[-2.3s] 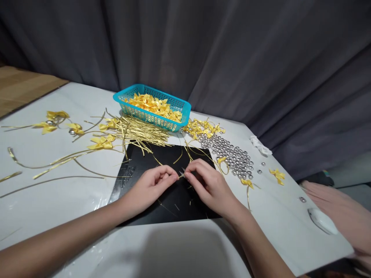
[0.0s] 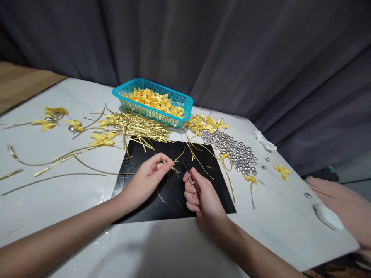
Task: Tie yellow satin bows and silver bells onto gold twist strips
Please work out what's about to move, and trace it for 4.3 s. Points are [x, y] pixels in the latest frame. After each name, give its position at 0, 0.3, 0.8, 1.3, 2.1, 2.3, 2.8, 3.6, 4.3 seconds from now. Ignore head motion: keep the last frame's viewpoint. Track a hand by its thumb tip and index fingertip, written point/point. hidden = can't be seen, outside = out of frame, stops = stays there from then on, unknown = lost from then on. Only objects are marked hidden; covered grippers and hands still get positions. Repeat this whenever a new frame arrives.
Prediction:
pink thread snips: [190, 177] [182, 174] [179, 174] [179, 174] [180, 173] [180, 173] [179, 173] [182, 173] [179, 173]
left hand: [175, 162]/[171, 169] [176, 164]/[171, 171] [178, 166]/[173, 175] [178, 168]/[173, 175] stops
right hand: [190, 163]/[185, 179] [181, 170]/[183, 188] [179, 169]/[181, 186] [179, 170]/[183, 187] [180, 170]/[181, 186] [180, 170]/[181, 186] [179, 171]/[182, 187] [182, 168]/[182, 185] [178, 171]/[182, 188]

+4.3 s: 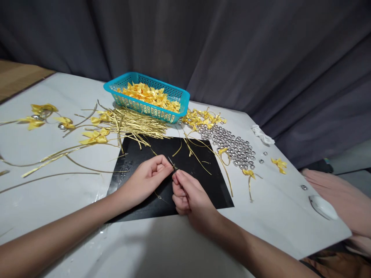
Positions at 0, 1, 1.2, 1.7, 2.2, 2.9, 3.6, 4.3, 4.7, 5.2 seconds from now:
pink thread snips: [175, 169] [196, 166] [199, 166] stops
gold twist strip: [173, 167] [175, 167] [177, 168] [185, 163] [187, 170] [181, 172] [168, 165] [165, 162] [170, 167] [169, 165]
left hand: [176, 164]/[168, 174] [177, 168]/[171, 176] [178, 168]/[172, 176] [178, 167]/[177, 174] [180, 174]/[179, 182] [173, 171]/[172, 179] [165, 158]/[166, 164] [160, 151]/[161, 156] [169, 162]/[168, 167] [165, 159]/[166, 166]
right hand: [174, 167]/[179, 184] [178, 167]/[177, 165] [177, 169]/[179, 176] [227, 137]/[228, 141] [235, 144]/[234, 147] [243, 139]/[244, 145] [176, 166]/[175, 166] [223, 148]/[222, 152] [181, 159]/[177, 148] [188, 162]/[189, 166]

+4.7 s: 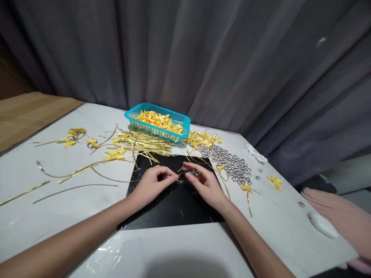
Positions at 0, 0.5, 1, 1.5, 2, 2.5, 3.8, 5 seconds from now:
gold twist strip: [179, 180] [177, 179] [173, 176] [171, 174] [170, 172] [176, 176] hidden [175, 174]
yellow satin bow: hidden hidden hidden hidden [165, 118] [172, 160] [179, 187] [182, 172]
left hand: [178, 175]/[176, 181] [174, 174]/[174, 180] [170, 173]/[168, 180] [162, 168]/[162, 176] [160, 169]/[163, 169] [173, 164]/[171, 155] [176, 182]/[172, 184] [175, 175]/[173, 177]
right hand: [187, 173]/[183, 165] [193, 176]/[193, 180] [218, 168]/[222, 171] [176, 115]/[177, 114] [163, 117]/[163, 114] [176, 161]/[176, 163] [183, 181]/[181, 184] [171, 177]/[175, 186]

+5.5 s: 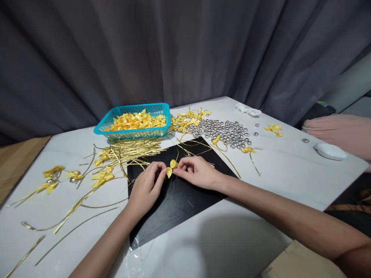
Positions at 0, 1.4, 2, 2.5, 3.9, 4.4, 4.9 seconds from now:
gold twist strip: hidden [173, 172] hidden hidden [165, 165] [170, 164] [170, 162]
yellow satin bow: [172, 168] [176, 167] [172, 168] [174, 165] [159, 166] stops
left hand: [167, 170]/[167, 172] [169, 172]/[169, 171] [165, 169]/[166, 167] [176, 171]/[172, 168] [160, 167]/[156, 164] [161, 167]/[158, 163] [162, 165]/[161, 163]
right hand: [173, 171]/[177, 173] [168, 173]/[172, 178] [171, 169]/[175, 171] [178, 171]/[178, 175] [169, 167]/[169, 170] [177, 164]/[173, 166] [182, 161]/[180, 163]

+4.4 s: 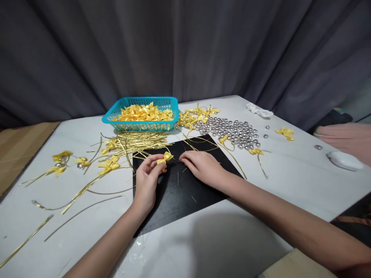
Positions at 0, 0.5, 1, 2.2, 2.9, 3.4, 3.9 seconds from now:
gold twist strip: [176, 158] [176, 156] [176, 161] [172, 167] stops
yellow satin bow: [166, 158] [166, 159] [173, 161] [178, 161] stops
left hand: [167, 161]/[165, 157] [169, 159]/[167, 156] [175, 162]/[172, 161] [174, 161]/[171, 162] [176, 163]/[170, 166] stops
right hand: [183, 160]/[178, 161] [188, 157]/[186, 159] [176, 162]/[178, 163] [189, 153]/[187, 154] [188, 165]/[182, 167] stops

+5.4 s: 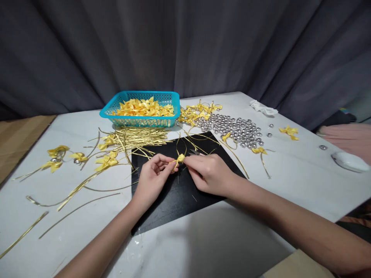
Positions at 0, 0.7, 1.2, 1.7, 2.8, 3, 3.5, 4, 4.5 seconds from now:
gold twist strip: [177, 165] [180, 165] [180, 168] [183, 171] [181, 172] [179, 168] [181, 171] [187, 168] [193, 165]
left hand: [180, 162]/[174, 163] [176, 174]/[183, 170] [177, 176]/[184, 172] [177, 181]/[187, 176] [174, 183]/[185, 179] [172, 175]/[179, 174] [175, 183]/[184, 178] [178, 185]/[186, 181] [179, 183]/[185, 182]
right hand: [191, 166]/[187, 171] [185, 168]/[181, 168] [184, 169]/[181, 172] [184, 170]/[179, 177] [182, 173]/[184, 183] [182, 173]/[179, 153] [185, 167]/[183, 169] [185, 170]/[183, 174] [218, 149]/[212, 158]

